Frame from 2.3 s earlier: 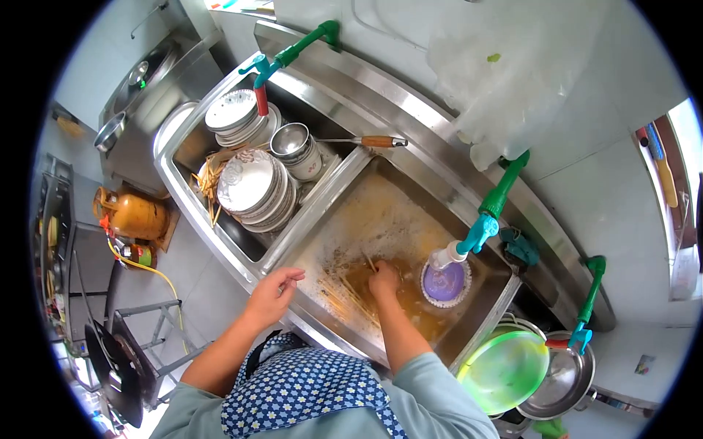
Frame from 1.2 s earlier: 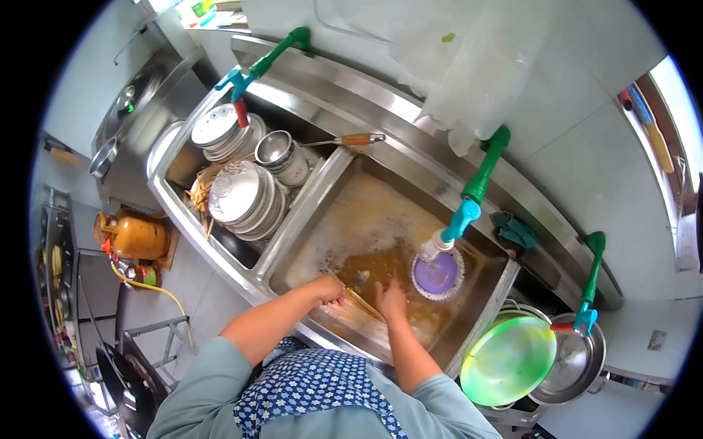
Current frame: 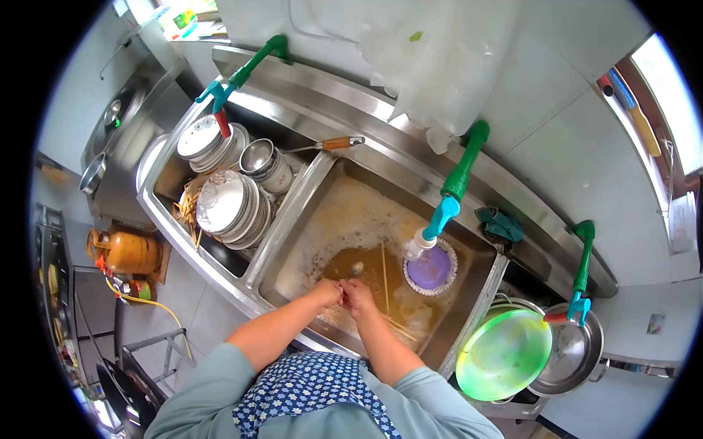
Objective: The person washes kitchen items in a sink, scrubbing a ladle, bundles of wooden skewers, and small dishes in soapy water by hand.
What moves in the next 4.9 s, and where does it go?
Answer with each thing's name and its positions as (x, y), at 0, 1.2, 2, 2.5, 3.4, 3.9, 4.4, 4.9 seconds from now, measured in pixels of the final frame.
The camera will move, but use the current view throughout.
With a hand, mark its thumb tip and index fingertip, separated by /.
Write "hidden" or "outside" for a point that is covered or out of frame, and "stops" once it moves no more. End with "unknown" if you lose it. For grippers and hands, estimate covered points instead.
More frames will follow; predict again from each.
small metal spoon: hidden (349, 282) (199, 202) hidden hidden hidden hidden hidden
bundle of wooden chopsticks: (387, 325) (387, 325) (387, 325) (338, 300) (358, 285) (331, 282) (340, 260) (369, 291)
left hand: (341, 293)/(342, 297) (342, 292)/(345, 297) (194, 210)/(198, 208) (256, 242)/(243, 216) (313, 293)/(317, 277) (312, 293)/(314, 279) (364, 266)/(357, 253) (364, 287)/(355, 260)
right hand: (341, 281)/(338, 283) (356, 270)/(354, 271) (377, 280)/(385, 273) (352, 303)/(360, 293) (361, 293)/(365, 279) (333, 302)/(339, 283) (340, 279)/(346, 257) (343, 288)/(354, 263)

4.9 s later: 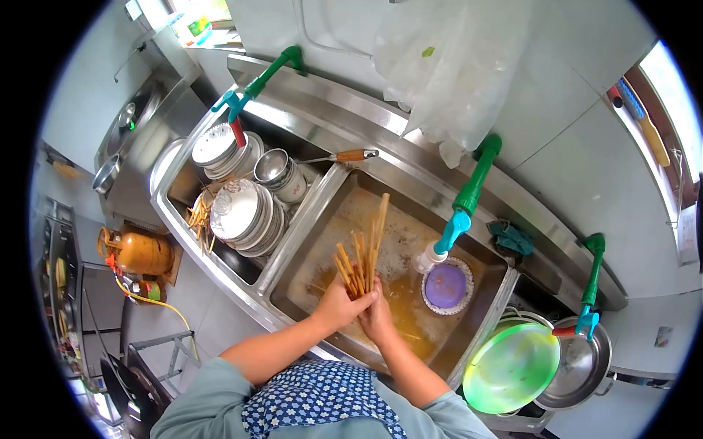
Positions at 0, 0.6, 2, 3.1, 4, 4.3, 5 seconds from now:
bundle of wooden chopsticks: (380, 304) (386, 314) (359, 327) (367, 314) hidden hidden hidden
left hand: (375, 299)/(367, 272) (376, 307)/(370, 274) (374, 286)/(374, 275) (321, 284)/(319, 265) (264, 280)/(266, 268) (255, 295)/(258, 285) (211, 305)/(209, 297)
right hand: (354, 299)/(365, 274) (354, 301)/(362, 281) (366, 309)/(364, 299) (371, 290)/(374, 293) (354, 324)/(358, 325) (346, 335)/(347, 336) (376, 344)/(387, 344)

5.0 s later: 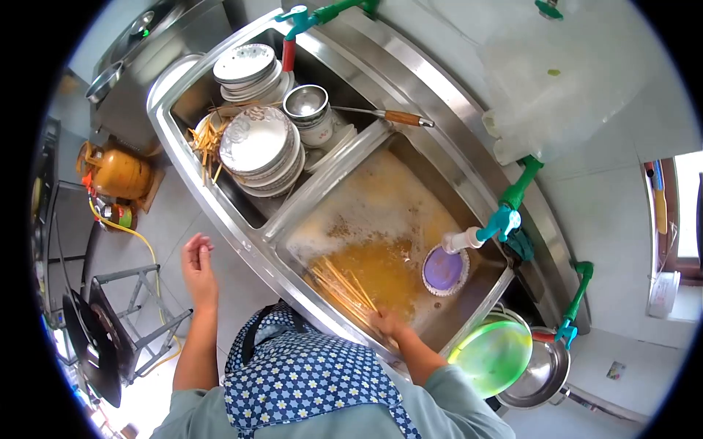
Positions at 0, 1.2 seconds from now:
right hand: (367, 313)/(373, 314) (337, 290)/(334, 282)

